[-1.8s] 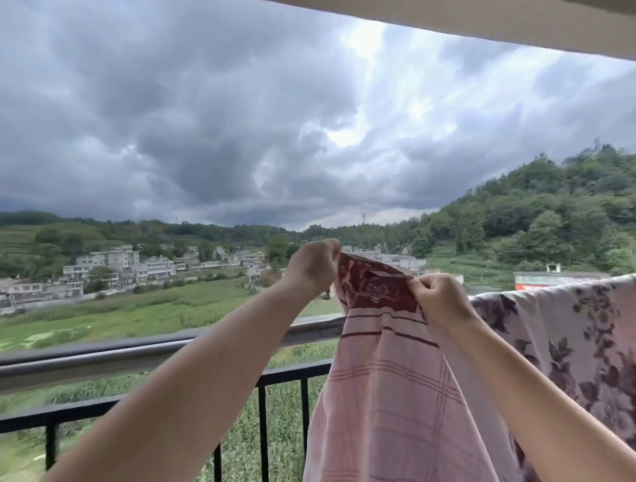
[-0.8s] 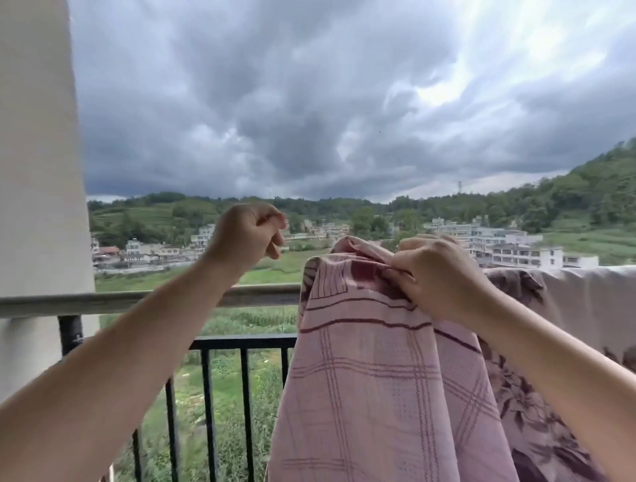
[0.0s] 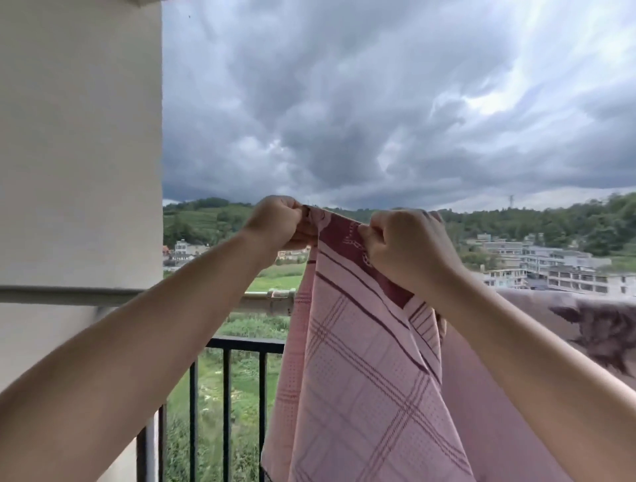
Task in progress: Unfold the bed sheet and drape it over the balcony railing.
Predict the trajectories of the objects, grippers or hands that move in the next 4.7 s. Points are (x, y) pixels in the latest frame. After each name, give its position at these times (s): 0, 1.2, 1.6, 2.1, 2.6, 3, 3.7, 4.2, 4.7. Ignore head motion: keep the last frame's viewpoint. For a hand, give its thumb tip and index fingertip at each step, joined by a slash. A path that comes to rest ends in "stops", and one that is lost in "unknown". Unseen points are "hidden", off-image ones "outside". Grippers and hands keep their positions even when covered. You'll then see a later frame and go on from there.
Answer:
pink floral bed sheet: (407, 368) (332, 422) (318, 371) (282, 378) (292, 341) (281, 361) (295, 355) (288, 370) (266, 371)
left hand: (302, 209)/(313, 218) (221, 298)/(209, 292) (204, 235)/(209, 223) (203, 278)/(177, 253) (210, 254)/(196, 248) (172, 299)/(173, 303) (211, 274)/(212, 281) (175, 295)/(175, 284) (171, 318)/(178, 301)
right hand: (361, 221)/(374, 244) (364, 273)/(394, 279) (361, 276)/(380, 287) (288, 282)/(284, 285) (303, 257)/(306, 260) (267, 275)/(255, 280) (267, 225)/(271, 235) (238, 269)/(233, 253) (228, 260)/(225, 265)

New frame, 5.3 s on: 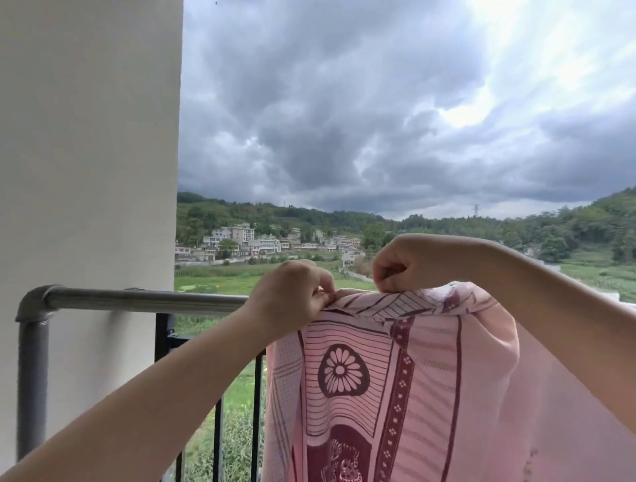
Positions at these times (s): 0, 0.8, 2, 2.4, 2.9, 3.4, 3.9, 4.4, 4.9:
pink floral bed sheet: (432, 388) (486, 333) (399, 430) (301, 348) (234, 397) (184, 412) (181, 376) (219, 397) (182, 455)
left hand: (331, 287)/(335, 285) (335, 225)/(346, 212) (234, 330)/(233, 344) (195, 215)/(167, 226) (125, 282)/(104, 289) (48, 269)/(63, 289) (61, 266)/(23, 279) (64, 300)/(68, 312) (64, 297)/(66, 300)
right hand: (372, 286)/(384, 293) (452, 237)/(450, 232) (333, 306)/(343, 266) (283, 219)/(294, 237) (193, 289)/(195, 294) (177, 292)/(190, 295) (185, 265)/(189, 274) (188, 268)/(181, 284) (172, 296)/(184, 294)

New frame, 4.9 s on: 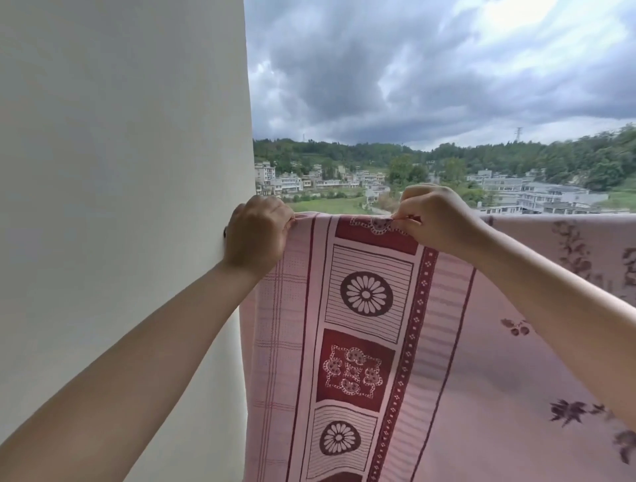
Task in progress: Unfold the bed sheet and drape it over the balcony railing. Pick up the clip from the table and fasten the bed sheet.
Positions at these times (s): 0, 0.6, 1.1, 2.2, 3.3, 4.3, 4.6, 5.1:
pink floral bed sheet: (437, 348) (498, 381) outside outside outside outside outside hidden
left hand: (281, 225)/(283, 228) (400, 266)/(403, 239) outside outside outside outside outside unknown
right hand: (391, 221)/(395, 219) (458, 228)/(450, 215) outside unknown

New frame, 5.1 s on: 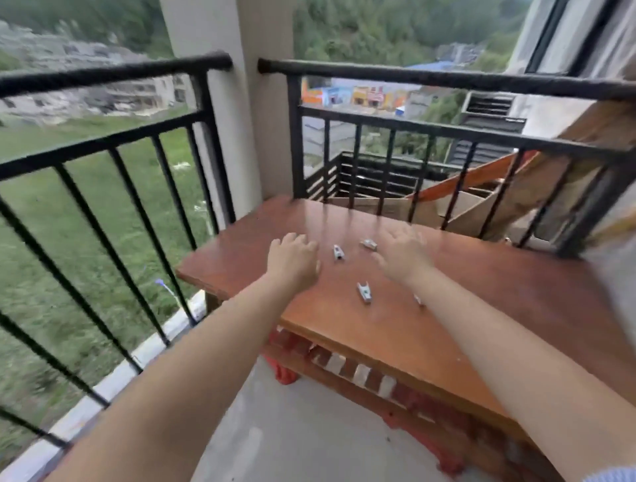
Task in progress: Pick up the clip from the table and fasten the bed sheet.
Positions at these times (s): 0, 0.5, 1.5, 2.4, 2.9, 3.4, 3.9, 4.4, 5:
white plastic clip: (365, 292) (374, 297) (278, 263) hidden hidden hidden hidden hidden hidden
white plastic clip: (418, 299) (427, 297) (301, 247) hidden hidden hidden hidden hidden hidden
left hand: (320, 256)/(313, 243) (361, 286)/(375, 274) (289, 253)/(273, 255) unknown
right hand: (371, 250)/(377, 229) (421, 288)/(433, 287) (303, 239)/(300, 236) unknown

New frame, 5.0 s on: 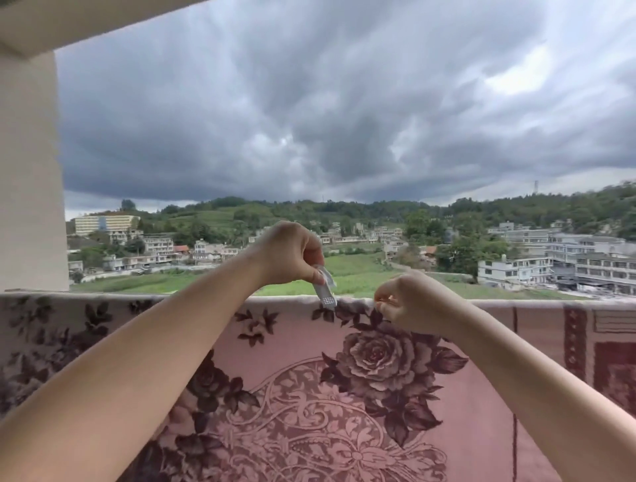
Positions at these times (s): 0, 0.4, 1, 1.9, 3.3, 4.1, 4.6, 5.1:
white plastic clip: (324, 287) (323, 288) (317, 272) stops
left hand: (323, 281)/(320, 273) (327, 277)/(322, 268) (344, 321)/(352, 301) unknown
right hand: (377, 298)/(377, 302) (361, 299)/(363, 302) (386, 314)/(380, 289) unknown

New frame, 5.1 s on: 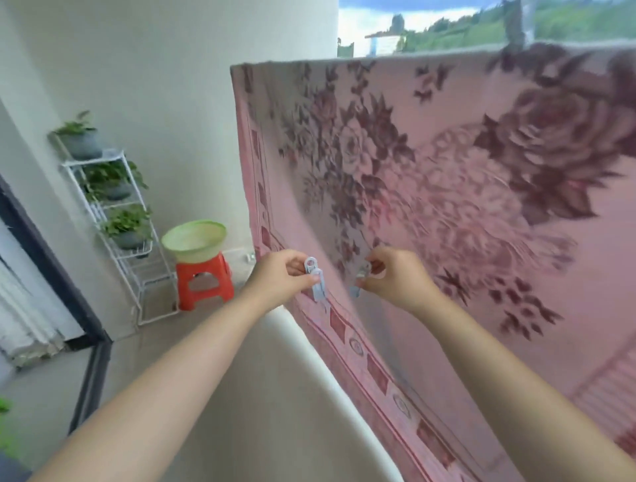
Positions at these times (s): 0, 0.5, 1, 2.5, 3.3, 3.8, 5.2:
pink floral bed sheet: (437, 229) (437, 229) (437, 229) (437, 229) (437, 229) (248, 96) (247, 97)
white plastic clip: (316, 279) (255, 116) (256, 57) (294, 42) (252, 43) (237, 49) (247, 51)
white plastic clip: (360, 280) (273, 89) (265, 48) (274, 42) (268, 37) hidden hidden
left hand: (316, 278)/(314, 264) (256, 114)/(260, 110) (252, 48)/(250, 46) (285, 29)/(292, 27) (246, 36)/(247, 29) (231, 46)/(234, 37) (240, 61)/(243, 50)
right hand: (356, 277)/(369, 266) (277, 87)/(290, 82) (266, 44)/(277, 35) (294, 37)/(287, 33) (257, 55)/(264, 52) (246, 58)/(250, 61) (245, 58)/(252, 60)

